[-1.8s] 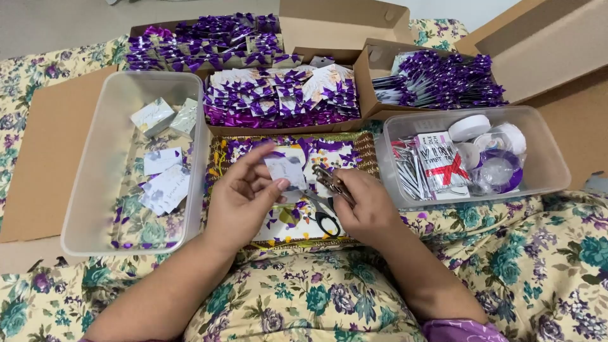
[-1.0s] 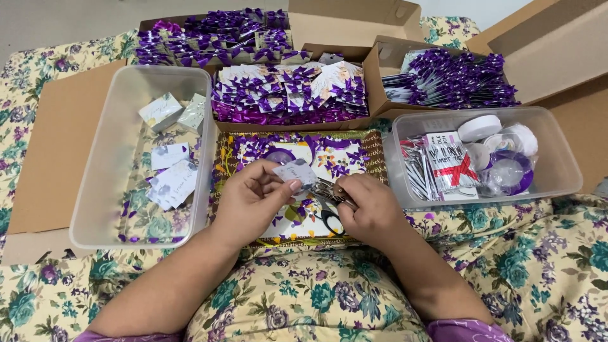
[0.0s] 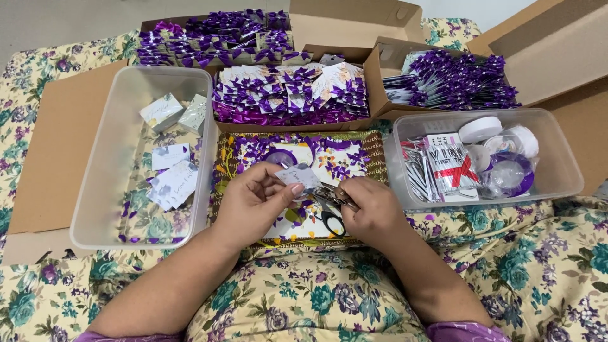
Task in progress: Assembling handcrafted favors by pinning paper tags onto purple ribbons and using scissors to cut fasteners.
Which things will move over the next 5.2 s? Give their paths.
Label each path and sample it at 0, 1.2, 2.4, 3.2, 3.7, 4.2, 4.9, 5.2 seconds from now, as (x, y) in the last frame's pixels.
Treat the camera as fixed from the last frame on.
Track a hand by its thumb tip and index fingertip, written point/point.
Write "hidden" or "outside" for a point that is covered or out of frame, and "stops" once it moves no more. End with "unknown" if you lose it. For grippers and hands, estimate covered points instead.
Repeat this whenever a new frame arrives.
white paper tag: (298, 178) (280, 175) (296, 184) (300, 192) (299, 191) (303, 196) (306, 211) (304, 210)
metal hole punch: (334, 195) (326, 171) stops
small purple bow: hidden hidden (343, 171) (333, 178) (336, 186) (320, 188) (314, 194) (317, 194)
left hand: (297, 191)/(293, 182) (285, 185)/(284, 158) (298, 193)/(297, 172) (301, 198)/(304, 177) (303, 195)/(304, 176) (306, 200)/(311, 181) (309, 199)/(311, 190) (304, 194)/(306, 187)
right hand: (349, 193)/(340, 198) (340, 189)/(334, 166) (344, 178)/(346, 174) (336, 185)/(338, 182) (339, 188)/(341, 185) (329, 186)/(327, 186) (321, 192)/(323, 189) (336, 188)/(322, 186)

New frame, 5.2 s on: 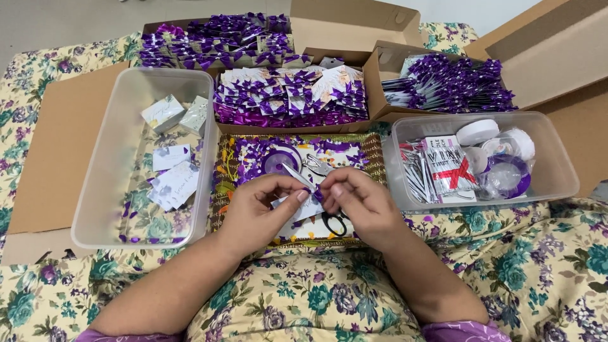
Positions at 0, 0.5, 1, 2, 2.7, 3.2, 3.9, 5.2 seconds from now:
white paper tag: (304, 209) (307, 216) (306, 219) (305, 224) (304, 223) (303, 223) (301, 222) (308, 224)
small purple bow: (317, 194) (316, 198) (315, 200) (314, 200) (311, 198) (311, 197) (308, 196) (318, 207)
left hand: (305, 193)/(306, 187) (310, 203)/(312, 198) (308, 204)/(310, 200) (307, 209)/(308, 205) (306, 206)/(307, 203) (307, 206)/(309, 203) (307, 205)/(308, 203) (314, 208)/(316, 206)
right hand: (336, 188)/(322, 186) (330, 196)/(322, 179) (319, 214)/(321, 187) (317, 207)/(311, 190) (314, 202)/(314, 196) (314, 205)/(310, 199) (312, 203)/(307, 198) (321, 202)/(322, 188)

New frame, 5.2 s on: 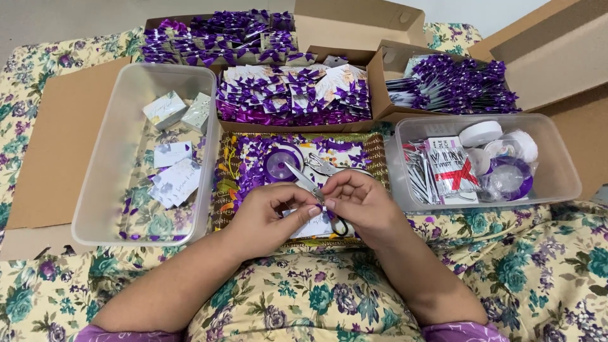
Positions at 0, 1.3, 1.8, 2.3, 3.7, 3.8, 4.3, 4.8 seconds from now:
right hand: (324, 202)/(325, 187) (328, 198)/(335, 194) (325, 209)/(321, 193) (325, 207)/(322, 201) (319, 208)/(316, 196) (326, 204)/(318, 196) (322, 201)/(320, 194) (325, 199)/(324, 196)

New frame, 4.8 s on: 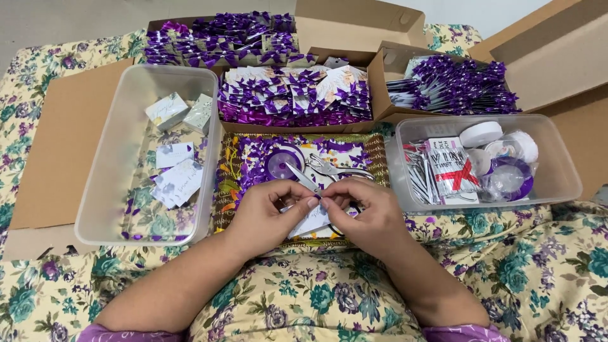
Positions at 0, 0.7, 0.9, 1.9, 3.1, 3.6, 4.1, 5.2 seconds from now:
white paper tag: (310, 220) (308, 217) (308, 216) (308, 210) (312, 207) (348, 186) (414, 53) hidden
small purple bow: (318, 198) (319, 198) (318, 197) (324, 200) (325, 194) (370, 184) (438, 53) hidden
left hand: (314, 200)/(315, 199) (316, 207)/(319, 194) (315, 207)/(319, 188) (312, 206)/(311, 163) (310, 205)/(313, 198) (307, 197)/(309, 184) (305, 198)/(310, 185) (269, 180)/(275, 146)
right hand: (325, 199)/(325, 197) (327, 199)/(328, 199) (329, 199)/(328, 199) (338, 192)/(324, 191) (334, 196)/(326, 194) (377, 180)/(368, 185) (447, 52)/(442, 46) (376, 114)/(369, 109)

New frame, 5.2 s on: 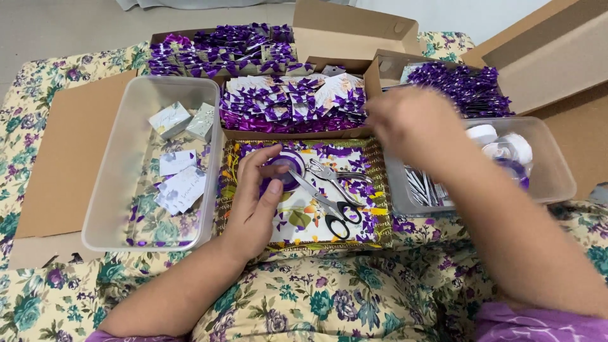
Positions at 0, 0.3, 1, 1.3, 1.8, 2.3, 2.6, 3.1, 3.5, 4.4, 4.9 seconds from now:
black-handled scissors: (327, 203) (301, 179) (316, 165) (319, 170) (327, 183) (340, 204) stops
purple ribbon strip: hidden hidden hidden hidden (300, 216) (317, 185) (314, 189) (318, 201) (323, 194) (325, 193) (317, 207)
left hand: (273, 182)/(278, 149) (245, 182)/(254, 141) (293, 186)/(288, 145) (293, 188)/(287, 147) (292, 186)/(292, 147) (321, 217)/(318, 181) (318, 207)/(316, 201) (305, 192)/(319, 196) (316, 205)/(319, 205) (314, 204)/(319, 209) (307, 204)/(320, 179)
right hand: (374, 117)/(368, 113) (305, 204)/(292, 188) (320, 184)/(301, 167) (311, 183)/(304, 170) (309, 213)/(304, 214) (320, 182)/(323, 174) (322, 181)/(322, 178) (328, 182)/(327, 175) (332, 181)/(331, 167) (346, 173)/(335, 169) (334, 185)/(336, 177)

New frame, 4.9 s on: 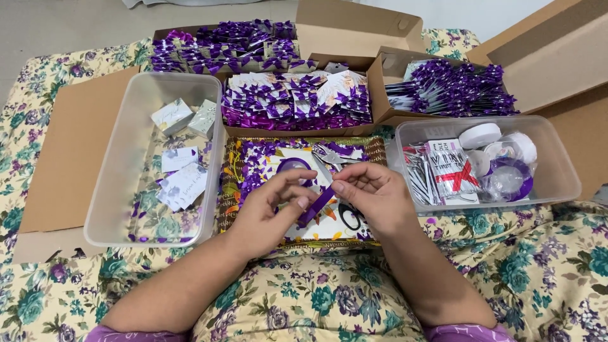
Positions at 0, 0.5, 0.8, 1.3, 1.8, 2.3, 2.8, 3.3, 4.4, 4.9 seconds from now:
purple ribbon strip: (317, 205) (325, 195) (322, 196) (320, 204) (321, 200) (322, 202) (320, 203) (318, 212) (313, 204) (295, 184)
left hand: (307, 202)/(320, 177) (316, 209)/(329, 205) (316, 210)/(321, 189) (314, 210)/(317, 179) (312, 210)/(314, 179) (314, 214)/(317, 175) (314, 212)/(316, 174) (315, 212)/(324, 186) (312, 207)/(325, 200) (288, 189)/(294, 166)
right hand: (335, 184)/(337, 176) (335, 185)/(336, 163) (332, 192)/(336, 161) (333, 193)/(335, 162) (334, 194)/(336, 159) (334, 193)/(334, 160) (328, 197)/(330, 162) (332, 191)/(333, 161) (332, 191)/(329, 161) (354, 219)/(351, 197)

